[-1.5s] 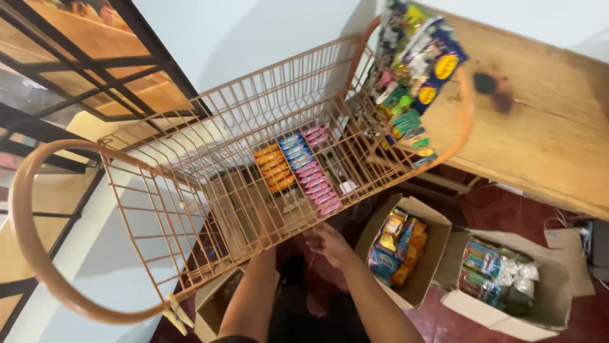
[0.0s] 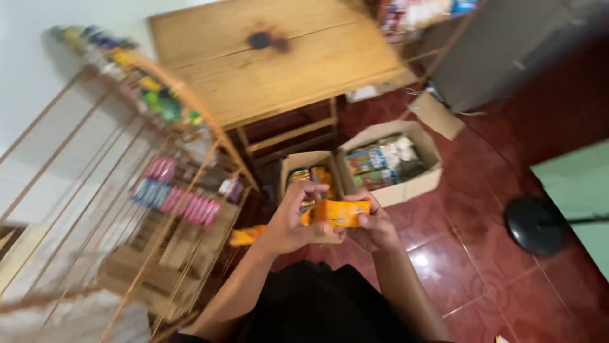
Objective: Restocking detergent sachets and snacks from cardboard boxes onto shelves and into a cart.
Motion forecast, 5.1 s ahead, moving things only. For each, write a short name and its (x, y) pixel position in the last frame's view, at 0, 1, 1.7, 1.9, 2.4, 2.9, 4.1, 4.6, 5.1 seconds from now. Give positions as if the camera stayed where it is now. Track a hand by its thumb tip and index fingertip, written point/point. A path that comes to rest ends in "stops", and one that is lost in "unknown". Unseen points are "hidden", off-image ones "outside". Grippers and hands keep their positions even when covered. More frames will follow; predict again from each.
orange sachet strip: (335, 213) (391, 204) (403, 166) (414, 168) (429, 177) (390, 216) (321, 191) (324, 187) (326, 183)
left hand: (330, 227)/(326, 192) (389, 174)/(393, 166) (405, 145)/(415, 151) (413, 145)/(425, 145) (359, 186)/(376, 222) (369, 203)/(375, 194) (316, 178)/(318, 180) (323, 177)/(321, 172) (320, 173)/(314, 167)
right hand: (360, 219)/(345, 197) (403, 235)/(392, 212) (386, 174)/(408, 161) (389, 171)/(418, 157) (416, 174)/(435, 164) (396, 202)/(406, 192) (330, 203)/(330, 198) (327, 206)/(331, 203) (328, 205)/(328, 206)

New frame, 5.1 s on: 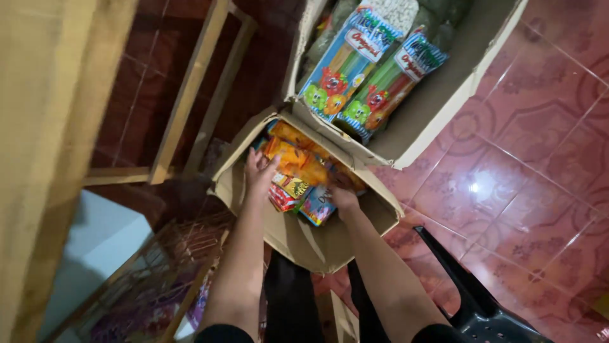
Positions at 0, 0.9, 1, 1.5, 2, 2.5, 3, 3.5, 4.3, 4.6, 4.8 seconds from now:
orange sachet strip: (298, 163) (256, 215) stops
left hand: (277, 160)/(262, 151) (295, 300)/(297, 295) (274, 323)/(281, 309) outside outside outside outside outside outside outside outside
right hand: (324, 187)/(325, 183) (359, 296)/(353, 290) (371, 322)/(362, 316) outside outside outside outside outside outside outside outside

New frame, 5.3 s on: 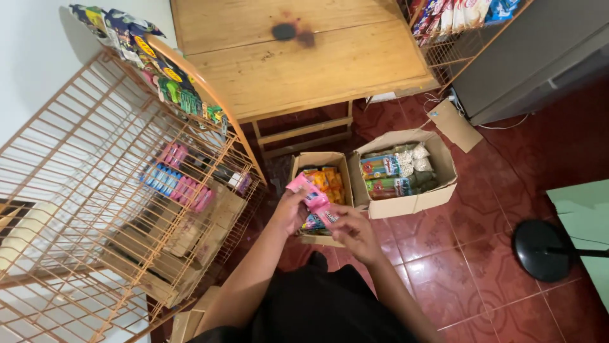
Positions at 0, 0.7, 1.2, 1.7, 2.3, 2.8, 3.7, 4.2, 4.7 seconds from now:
short pink sachet strip: (314, 198) (328, 209) (323, 193) (326, 192) (311, 189) (315, 185) (292, 184) stops
left hand: (305, 184)/(311, 178) (315, 176)/(316, 166) (314, 164)/(312, 157) (326, 169)/(323, 163) (317, 166)/(313, 162) (325, 165)/(318, 152) (305, 192)/(304, 188) (286, 184)/(287, 193) (234, 185)/(238, 188)
right hand: (333, 234)/(329, 223) (339, 228)/(338, 220) (342, 221)/(336, 214) (336, 223)/(334, 220) (314, 220)/(315, 218) (324, 214)/(329, 213) (354, 219)/(350, 218) (355, 201)/(347, 199) (304, 181)/(293, 183)

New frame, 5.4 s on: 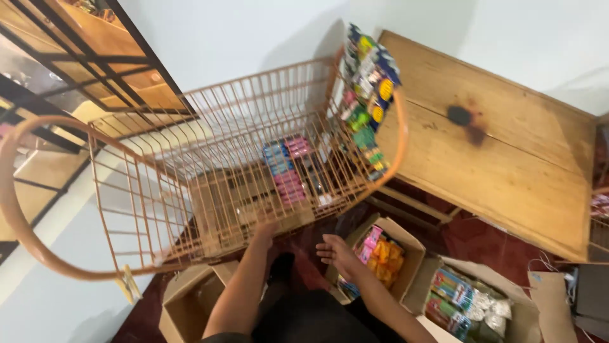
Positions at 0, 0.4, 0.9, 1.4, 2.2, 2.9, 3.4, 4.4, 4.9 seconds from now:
long pink sachet strip: (289, 188) (299, 186) (307, 190) (351, 237) (404, 324) (456, 338) (449, 320) outside (425, 305)
left hand: (275, 218)/(272, 208) (270, 201)/(269, 189) (290, 219)/(293, 206) (353, 273)/(362, 258) outside/(441, 335) (490, 330)/(520, 339) (474, 333)/(481, 326) outside (460, 320)/(461, 326)
right hand: (328, 236)/(322, 235) (297, 191)/(302, 183) (304, 191)/(311, 175) (368, 256)/(382, 245) outside outside outside outside (444, 339)/(451, 339)

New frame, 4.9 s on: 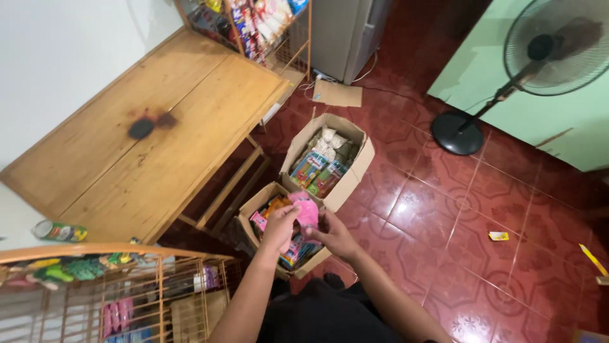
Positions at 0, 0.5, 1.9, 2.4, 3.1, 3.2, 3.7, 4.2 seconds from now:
long pink sachet strip: (304, 212) (299, 222) (296, 197) (272, 163) (305, 222) (309, 227) (302, 227) (305, 233)
left hand: (298, 208)/(304, 207) (298, 225)/(294, 216) (302, 206)/(302, 192) (267, 157)/(268, 141) (296, 201)/(305, 191) (295, 219)/(309, 209) (274, 210)/(278, 191) (283, 217)/(289, 193)
right hand: (309, 228)/(311, 221) (306, 225)/(303, 220) (301, 174)/(292, 171) (294, 213)/(289, 212) (319, 189)/(288, 203) (323, 185)/(290, 197) (318, 220)/(285, 214) (330, 226)/(292, 225)

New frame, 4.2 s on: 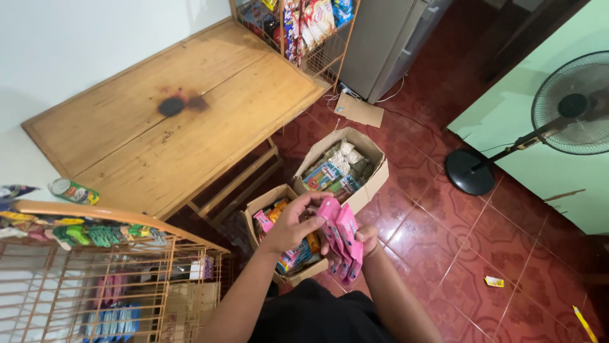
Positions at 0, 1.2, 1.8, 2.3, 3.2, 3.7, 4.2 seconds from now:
long pink sachet strip: (342, 238) (328, 231) (319, 231) (303, 222) (277, 232) (260, 262) (260, 262)
left hand: (322, 218)/(329, 196) (308, 204)/(307, 205) (309, 212)/(308, 207) (294, 207)/(293, 204) (275, 226)/(269, 221) (278, 229)/(279, 218) (275, 236)/(277, 232)
right hand: (362, 236)/(322, 227) (328, 236)/(316, 214) (316, 221)/(310, 218) (308, 235)/(309, 231) (281, 243)/(283, 240) (288, 251)/(289, 251) (298, 233)/(296, 233)

